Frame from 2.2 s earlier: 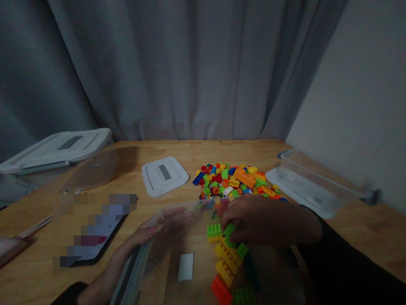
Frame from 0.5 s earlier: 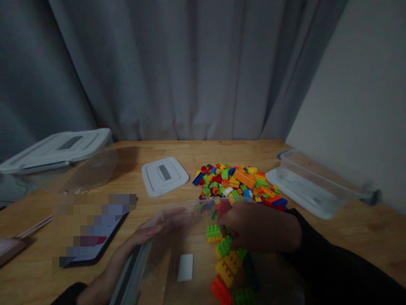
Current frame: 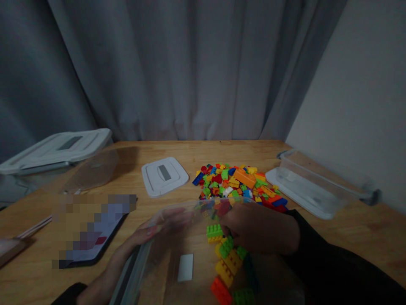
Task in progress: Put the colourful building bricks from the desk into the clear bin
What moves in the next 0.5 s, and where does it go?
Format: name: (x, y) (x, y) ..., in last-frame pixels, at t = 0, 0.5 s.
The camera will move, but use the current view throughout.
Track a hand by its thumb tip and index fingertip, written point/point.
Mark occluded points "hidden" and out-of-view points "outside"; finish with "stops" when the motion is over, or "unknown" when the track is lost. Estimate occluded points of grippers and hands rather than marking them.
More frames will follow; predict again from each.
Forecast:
right hand: (239, 233)/(234, 237) (245, 173)/(242, 175)

